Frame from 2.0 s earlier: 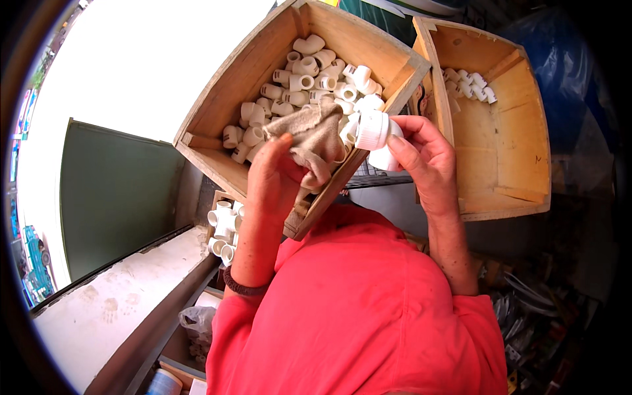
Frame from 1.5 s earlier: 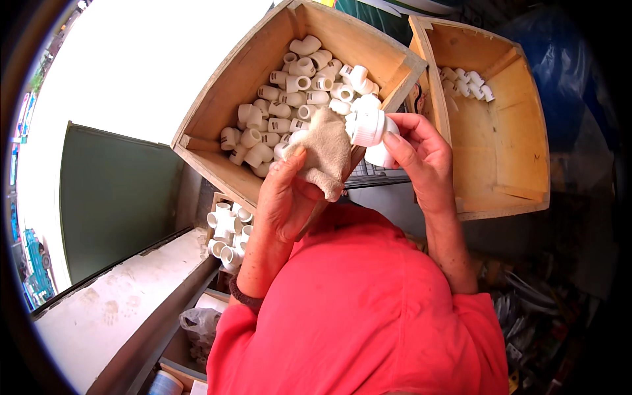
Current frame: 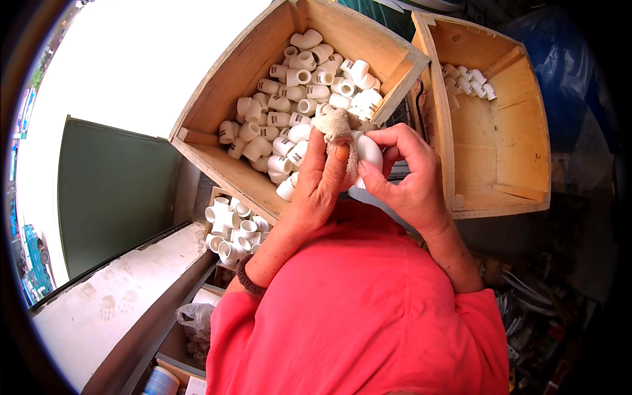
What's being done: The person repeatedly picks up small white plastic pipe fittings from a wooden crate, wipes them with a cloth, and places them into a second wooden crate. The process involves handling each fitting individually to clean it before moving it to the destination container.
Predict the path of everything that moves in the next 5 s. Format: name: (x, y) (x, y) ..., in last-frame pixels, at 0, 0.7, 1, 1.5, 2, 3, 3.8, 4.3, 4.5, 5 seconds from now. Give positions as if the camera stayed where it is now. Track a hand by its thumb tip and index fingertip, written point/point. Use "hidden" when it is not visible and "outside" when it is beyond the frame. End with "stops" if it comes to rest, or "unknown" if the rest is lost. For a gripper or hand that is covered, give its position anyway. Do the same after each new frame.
white plastic elbow pipe fitting: (367, 157) (364, 162) (361, 155) (366, 156) (358, 131) (358, 148) (375, 125) (368, 137) stops
beige wiping cloth: (339, 133) (337, 139) (329, 132) (339, 144) (327, 131) (324, 129) (336, 129) (329, 129) (329, 131) (332, 137)
left hand: (341, 147)/(342, 118) (322, 135)/(340, 131) (312, 129)/(329, 120) (326, 133)/(347, 133) (329, 145)/(330, 125) (325, 136)/(325, 125) (352, 154)/(349, 132) (330, 136)/(341, 127) (327, 142)/(340, 132) (337, 155)/(346, 137)
right hand: (363, 165)/(374, 144) (364, 172)/(374, 146) (368, 164)/(376, 141) (381, 164)/(379, 137) (367, 153)/(385, 123) (362, 172)/(368, 123) (369, 149)/(377, 110) (375, 162)/(376, 109) (376, 164)/(375, 109) (383, 161)/(374, 118)

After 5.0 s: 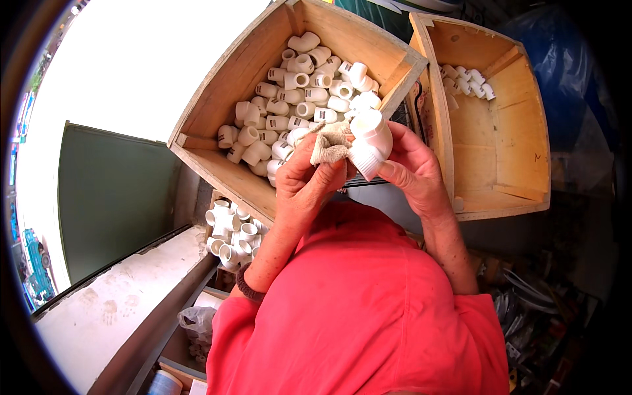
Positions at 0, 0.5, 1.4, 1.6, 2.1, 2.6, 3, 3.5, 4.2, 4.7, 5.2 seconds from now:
white plastic elbow pipe fitting: (370, 143) (369, 157) (367, 158) (373, 158) (364, 169) (372, 161) (365, 177) (362, 165) (364, 143) (374, 149) (372, 149)
beige wiping cloth: (331, 142) (321, 117) (318, 140) (340, 147) (338, 145) (339, 152) (339, 155) (329, 153) (335, 166) (346, 168) (342, 164)
left hand: (336, 160)/(345, 143) (340, 158)/(346, 129) (290, 137)/(327, 119) (338, 159)/(347, 131) (333, 152)/(337, 133) (335, 158)/(336, 126) (342, 160)/(350, 137) (327, 151)/(340, 136) (339, 164)/(335, 136) (347, 166)/(344, 143) (346, 158)/(344, 138)
right hand: (382, 167)/(373, 123) (378, 166)/(367, 135) (382, 164)/(374, 129) (378, 159)/(373, 131) (367, 177)/(365, 146) (381, 156)/(372, 139) (364, 187)/(367, 153) (364, 187)/(375, 148) (378, 168)/(382, 133) (381, 169)/(388, 134) (372, 178)/(386, 132)

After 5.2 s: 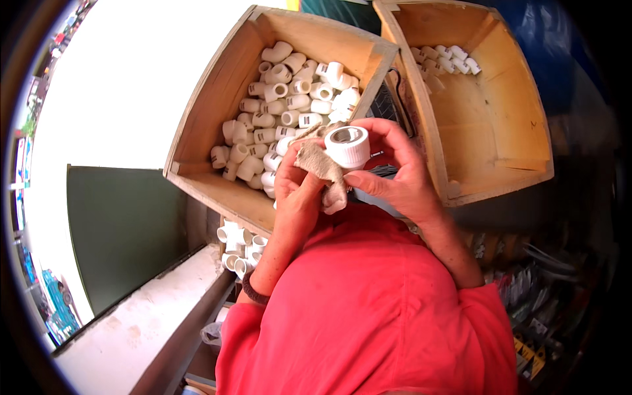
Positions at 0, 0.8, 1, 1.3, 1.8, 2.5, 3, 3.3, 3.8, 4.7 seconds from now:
white plastic elbow pipe fitting: (347, 148) (373, 150) (373, 155) (374, 158) (410, 151) (409, 149) stops
beige wiping cloth: (321, 168) (290, 149) (299, 134) (339, 136) (321, 126) (334, 124) (335, 126) (330, 126) (330, 127) (340, 126)
left hand: (323, 161)/(320, 141) (270, 138)/(287, 125) (303, 141)/(294, 127) (338, 143)/(332, 129) (317, 139)/(309, 118) (327, 128)/(326, 128) (329, 130)/(327, 130) (325, 130)/(321, 127) (321, 133)/(319, 126) (335, 133)/(334, 129)
right hand: (349, 177)/(357, 129) (376, 168)/(372, 122) (372, 173)/(369, 133) (371, 176)/(376, 145) (410, 163)/(407, 133) (412, 162)/(406, 139) (410, 164)/(405, 140) (406, 165)/(402, 140) (406, 164)/(402, 134) (407, 163)/(402, 133)

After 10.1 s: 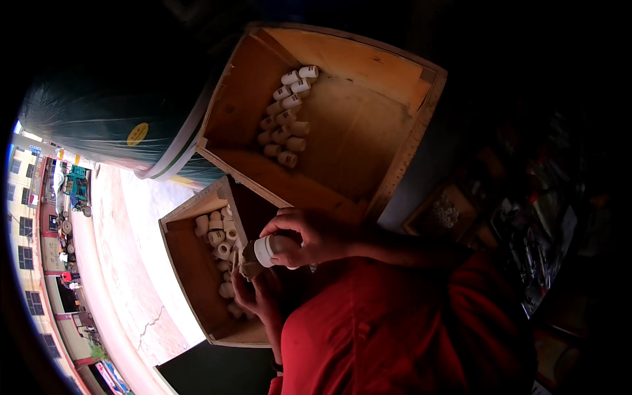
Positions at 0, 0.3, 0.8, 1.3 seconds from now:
white plastic elbow pipe fitting: (274, 250) (245, 169) (321, 114) (315, 112)
right hand: (278, 260)/(266, 233) (252, 183)/(247, 153) (320, 117)/(322, 106) (321, 111)/(321, 107)

